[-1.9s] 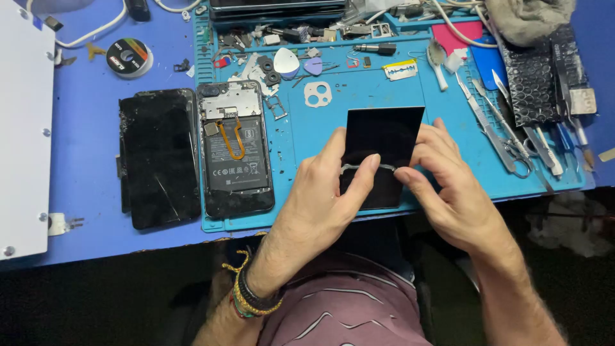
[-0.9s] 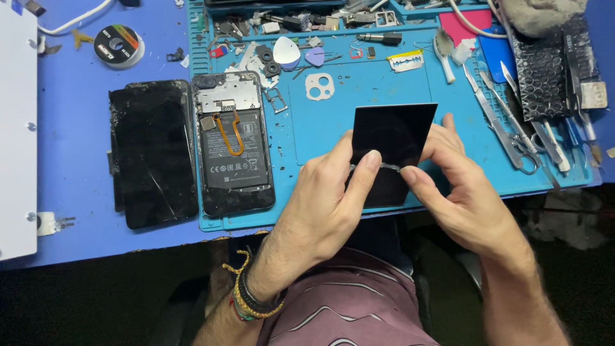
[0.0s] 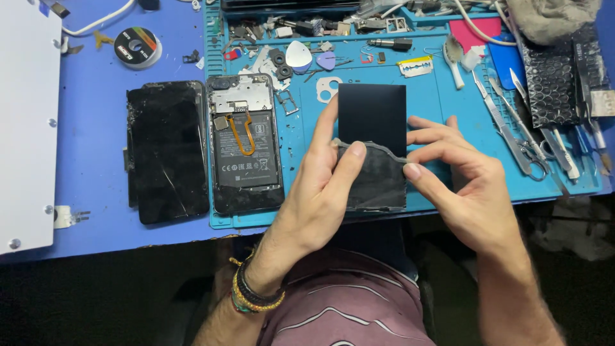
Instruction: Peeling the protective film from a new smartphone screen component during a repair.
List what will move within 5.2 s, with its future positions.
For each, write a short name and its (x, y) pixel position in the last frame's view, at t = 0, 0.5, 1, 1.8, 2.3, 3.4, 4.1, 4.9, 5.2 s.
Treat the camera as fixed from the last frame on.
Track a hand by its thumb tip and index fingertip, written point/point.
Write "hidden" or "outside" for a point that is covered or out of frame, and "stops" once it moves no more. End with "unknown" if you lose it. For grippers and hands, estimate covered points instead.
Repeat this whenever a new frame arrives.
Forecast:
black phone screen panel: (372, 146) (405, 140) (412, 143) (406, 151) stops
rolled strip of clear protective film: (371, 146) (390, 155) (396, 162) (398, 171) (384, 169) (388, 167) (387, 167) (402, 173) (390, 168)
left hand: (359, 146)/(345, 92) (383, 161)/(376, 135) (382, 165)/(379, 132) (394, 168)/(368, 179) (394, 166)/(384, 159) (404, 165)/(388, 154) (399, 171)/(390, 149) (399, 178)/(370, 132) (393, 176)/(368, 131)
right hand: (406, 169)/(407, 170) (423, 149)/(424, 141) (431, 156)/(443, 156) (425, 172)/(423, 174) (420, 178)/(422, 165) (409, 174)/(400, 143) (410, 170)/(399, 145) (423, 177)/(401, 149) (409, 174)/(397, 151)

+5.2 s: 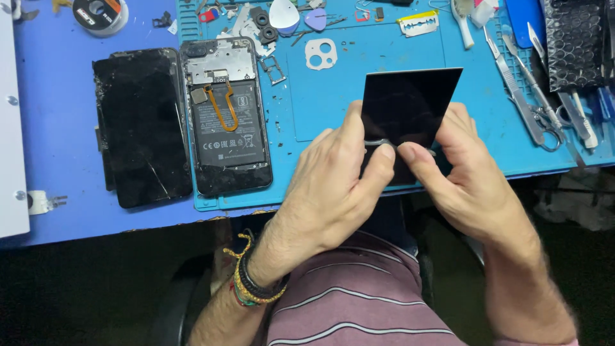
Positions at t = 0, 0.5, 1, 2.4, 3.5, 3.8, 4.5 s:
rolled strip of clear protective film: (386, 142) (388, 141) (388, 143) (396, 151) stops
left hand: (389, 150)/(362, 101) (404, 144)/(370, 111) (395, 156)/(360, 101) (382, 144)/(373, 114) (388, 150)/(364, 107) (381, 151)/(372, 141) (373, 158)/(365, 106)
right hand: (408, 148)/(394, 122) (407, 157)/(397, 130) (413, 141)/(428, 156) (397, 161)/(393, 124) (397, 161)/(394, 129) stops

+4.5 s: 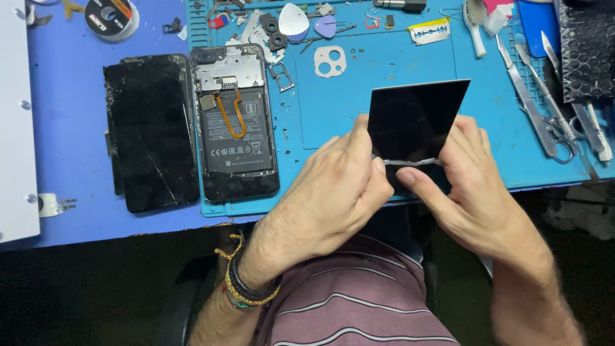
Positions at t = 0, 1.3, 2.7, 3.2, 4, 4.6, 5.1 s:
rolled strip of clear protective film: (406, 162) (398, 166) (393, 160) stops
left hand: (383, 168)/(375, 115) (379, 166)/(394, 124) (369, 157)/(362, 169) (350, 165)/(383, 143) (376, 167)/(353, 178) (374, 157)/(360, 173) (365, 170)/(359, 170)
right hand: (405, 175)/(403, 141) (427, 154)/(423, 118) (406, 148)/(407, 125) (410, 153)/(414, 129) (405, 151)/(407, 120) (408, 153)/(410, 127) (406, 152)/(406, 125)

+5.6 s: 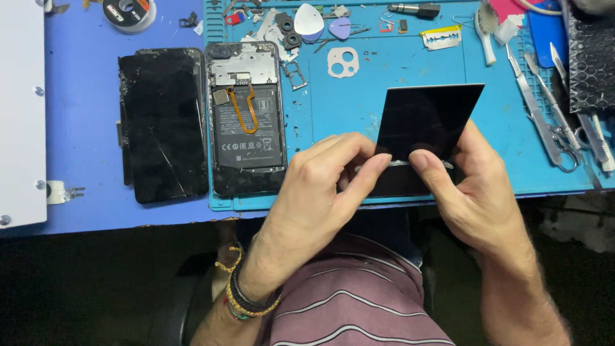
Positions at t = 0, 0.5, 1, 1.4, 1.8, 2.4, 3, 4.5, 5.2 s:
left hand: (387, 161)/(370, 171) (378, 170)/(368, 172) (390, 165)/(371, 171) (386, 171)/(372, 169) (387, 181)/(381, 163) (386, 182)/(368, 176) (386, 182)/(369, 174) (388, 183)/(377, 170) (388, 180)/(376, 176)
right hand: (417, 156)/(419, 128) (415, 155)/(414, 128) (417, 157)/(417, 128) (418, 155)/(416, 129) (389, 156)/(406, 117) (400, 183)/(414, 128) (403, 184)/(411, 125) (420, 178)/(407, 129) (434, 161)/(424, 154)

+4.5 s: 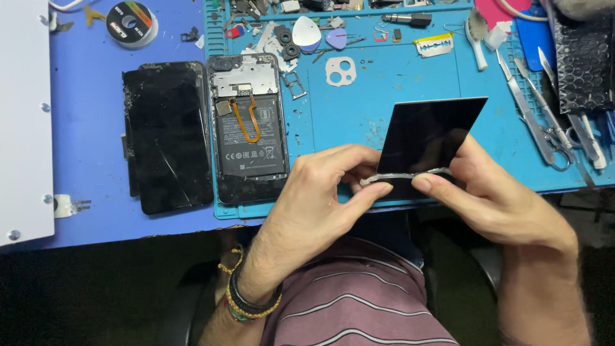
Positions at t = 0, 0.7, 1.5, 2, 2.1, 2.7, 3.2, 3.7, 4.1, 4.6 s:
black phone screen panel: (425, 145) (417, 141) (416, 138) (419, 142) (418, 140) (421, 141) (414, 138) (419, 142) (417, 143) (424, 142)
left hand: (390, 187)/(379, 175) (389, 184)/(378, 180) (391, 185)/(382, 174) (389, 185)/(383, 176) (389, 184)/(381, 178) (390, 183)/(384, 176) (389, 184)/(382, 175) (388, 184)/(385, 175) (388, 186)/(379, 178) (433, 202)/(407, 137)
right hand: (420, 181)/(406, 134) (433, 164)/(423, 157) (439, 161)/(443, 171) (438, 183)/(440, 178) (431, 208)/(429, 171) (435, 181)/(440, 178) (431, 165)/(432, 168) (428, 177)/(440, 179) (423, 202)/(429, 180) (426, 188)/(441, 184)

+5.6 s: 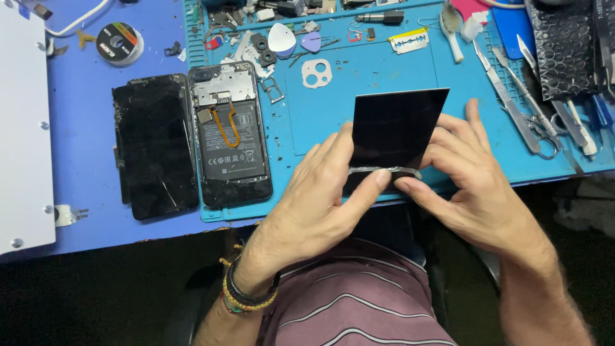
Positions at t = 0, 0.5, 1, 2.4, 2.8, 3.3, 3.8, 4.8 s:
left hand: (386, 176)/(373, 141) (382, 179)/(354, 121) (391, 168)/(370, 135) (375, 180)/(357, 131) (374, 180)/(358, 131) (376, 179)/(359, 132) (372, 180)/(361, 141) (374, 180)/(358, 130)
right hand: (400, 183)/(416, 179) (399, 185)/(417, 180) (399, 185)/(413, 176) (396, 173)/(394, 154) (398, 180)/(383, 151) (396, 176)/(381, 148) (413, 183)/(413, 165) (409, 172)/(406, 173)

